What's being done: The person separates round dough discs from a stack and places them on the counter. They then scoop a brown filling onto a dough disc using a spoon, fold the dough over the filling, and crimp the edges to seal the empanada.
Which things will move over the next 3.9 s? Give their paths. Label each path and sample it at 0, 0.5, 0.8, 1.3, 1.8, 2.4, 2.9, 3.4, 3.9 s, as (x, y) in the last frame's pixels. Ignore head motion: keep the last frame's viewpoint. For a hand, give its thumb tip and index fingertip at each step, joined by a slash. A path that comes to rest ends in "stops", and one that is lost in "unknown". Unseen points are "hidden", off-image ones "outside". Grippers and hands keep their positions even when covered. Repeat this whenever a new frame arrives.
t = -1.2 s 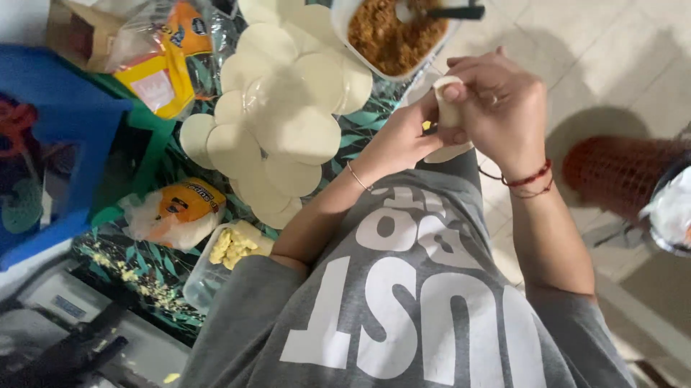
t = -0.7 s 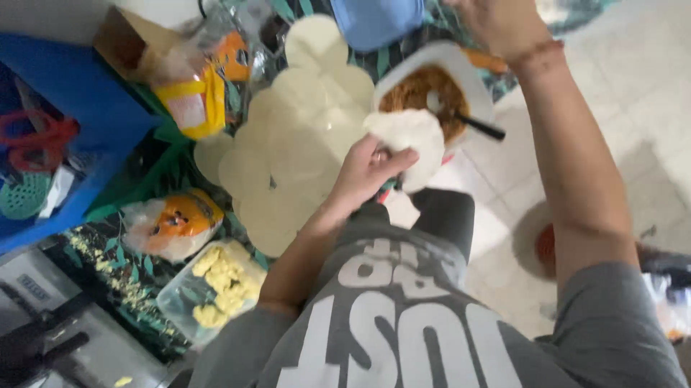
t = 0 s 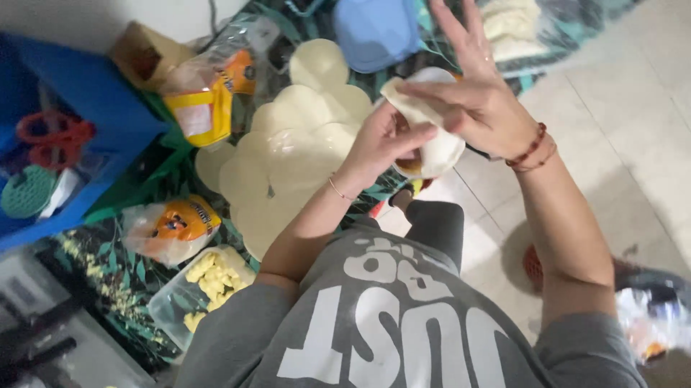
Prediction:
half-moon filled empanada: (430, 125) (536, 189) (579, 264) (557, 289) (560, 304) (561, 305) (547, 300) (542, 303) (539, 302)
left hand: (432, 131)/(428, 104) (527, 196)/(530, 175) (532, 264)/(554, 239) (528, 276)/(511, 254) (534, 290)/(528, 272) (543, 296)/(539, 276) (549, 284)/(539, 271) (544, 290)/(539, 275) (544, 298)/(541, 277)
right hand: (454, 117)/(403, 88) (484, 245)/(515, 210) (570, 286)/(577, 266) (548, 312)/(569, 294) (545, 321)/(554, 299) (544, 318)/(559, 301) (534, 311)/(539, 287) (531, 313)/(517, 301) (534, 312)/(509, 311)

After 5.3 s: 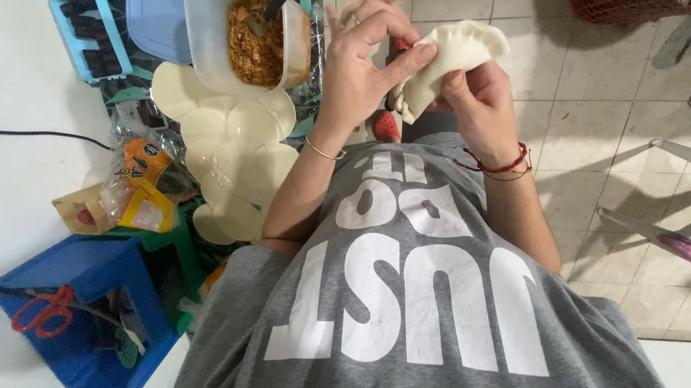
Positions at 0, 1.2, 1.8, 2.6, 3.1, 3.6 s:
half-moon filled empanada: (445, 63) (439, 65) (441, 73) (423, 97) (408, 95) (385, 72)
left hand: (431, 46)/(413, 48) (431, 49)/(426, 32) (436, 48)/(419, 51) (433, 73)/(426, 48) (408, 59)/(391, 56) (386, 21)/(374, 22)
right hand: (452, 74)/(441, 56) (452, 70)/(436, 58) (454, 73)/(435, 60) (433, 97)/(415, 89) (419, 90)/(400, 88) (393, 64)/(376, 60)

